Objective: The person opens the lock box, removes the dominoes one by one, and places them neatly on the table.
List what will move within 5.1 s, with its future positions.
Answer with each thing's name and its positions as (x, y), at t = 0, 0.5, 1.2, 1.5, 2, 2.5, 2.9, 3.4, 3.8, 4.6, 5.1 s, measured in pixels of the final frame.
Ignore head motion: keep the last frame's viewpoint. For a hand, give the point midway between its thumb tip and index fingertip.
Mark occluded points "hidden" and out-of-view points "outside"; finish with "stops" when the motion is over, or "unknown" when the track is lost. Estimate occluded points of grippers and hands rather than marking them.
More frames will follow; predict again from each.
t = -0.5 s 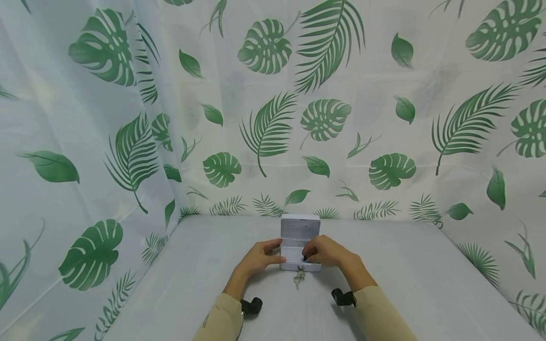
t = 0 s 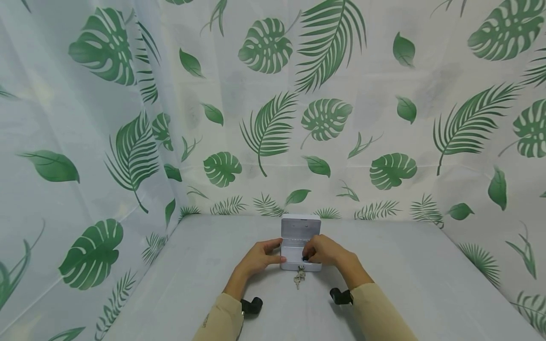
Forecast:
light blue domino: hidden hidden hidden hidden hidden (302, 257) (302, 257) (301, 253) (302, 247) (306, 244) (309, 242)
right hand: (315, 259) (313, 258) (313, 259) (312, 258) (309, 259) (310, 258) (309, 257) (310, 251) (310, 248) (314, 244) (317, 243)

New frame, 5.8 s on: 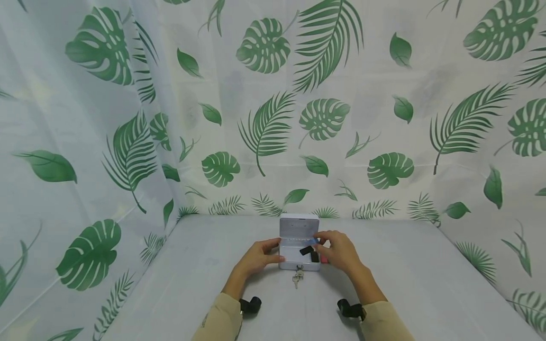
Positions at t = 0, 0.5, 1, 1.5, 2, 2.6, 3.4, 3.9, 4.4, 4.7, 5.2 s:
light blue domino: (313, 242) (319, 242) (326, 242) (329, 245) (333, 245) (338, 248) (342, 251) (343, 255) stops
right hand: (323, 241) (328, 241) (334, 241) (336, 243) (339, 244) (344, 247) (350, 251) stops

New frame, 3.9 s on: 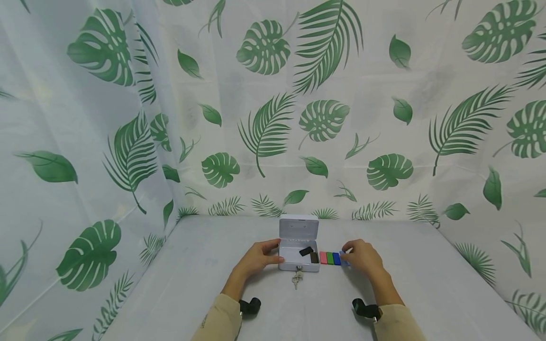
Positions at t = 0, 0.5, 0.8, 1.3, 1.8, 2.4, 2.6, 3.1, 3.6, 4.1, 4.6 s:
right hand: (351, 253) (351, 254) (351, 254) (350, 255) (350, 256) (351, 255) (353, 254) (353, 254) (351, 251) (346, 244) (339, 239)

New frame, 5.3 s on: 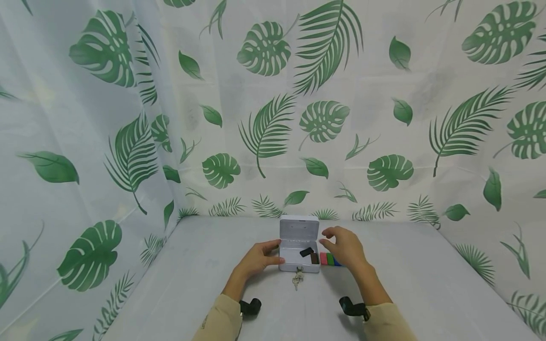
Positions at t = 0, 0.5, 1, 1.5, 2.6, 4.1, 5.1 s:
right hand: (331, 237) (325, 243) (323, 246) (321, 251) (320, 255) stops

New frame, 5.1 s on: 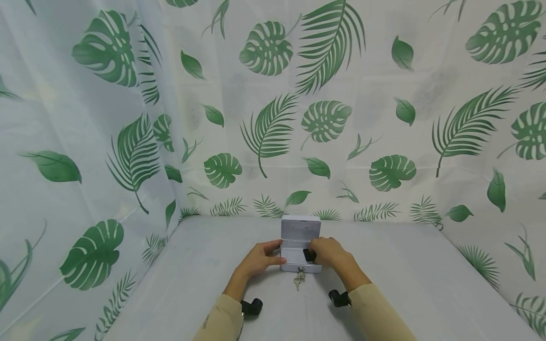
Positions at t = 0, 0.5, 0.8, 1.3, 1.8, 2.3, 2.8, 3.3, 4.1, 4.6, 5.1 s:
dark brown domino: (313, 255) (313, 253) (314, 251) (313, 248) (314, 247) (316, 247) (318, 246) (322, 245) (327, 245) (328, 245) (332, 245)
right hand: (323, 259) (321, 257) (321, 256) (319, 252) (320, 248) (323, 247) (325, 246) (330, 247) (333, 247) (335, 247) (339, 246)

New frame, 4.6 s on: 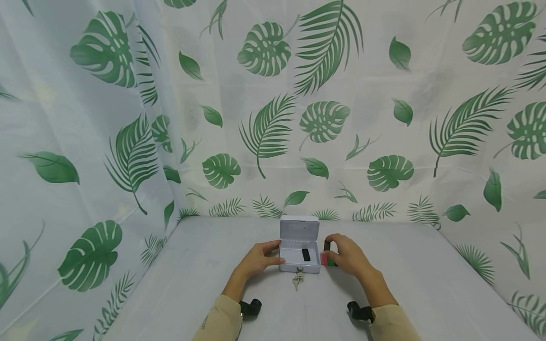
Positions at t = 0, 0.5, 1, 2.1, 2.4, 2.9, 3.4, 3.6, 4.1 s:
dark brown domino: (327, 245) (331, 245) (333, 247) (342, 249) (345, 251) (348, 253) (349, 255) stops
right hand: (333, 246) (338, 246) (339, 247) (348, 250) (350, 251) (353, 254) (356, 256) stops

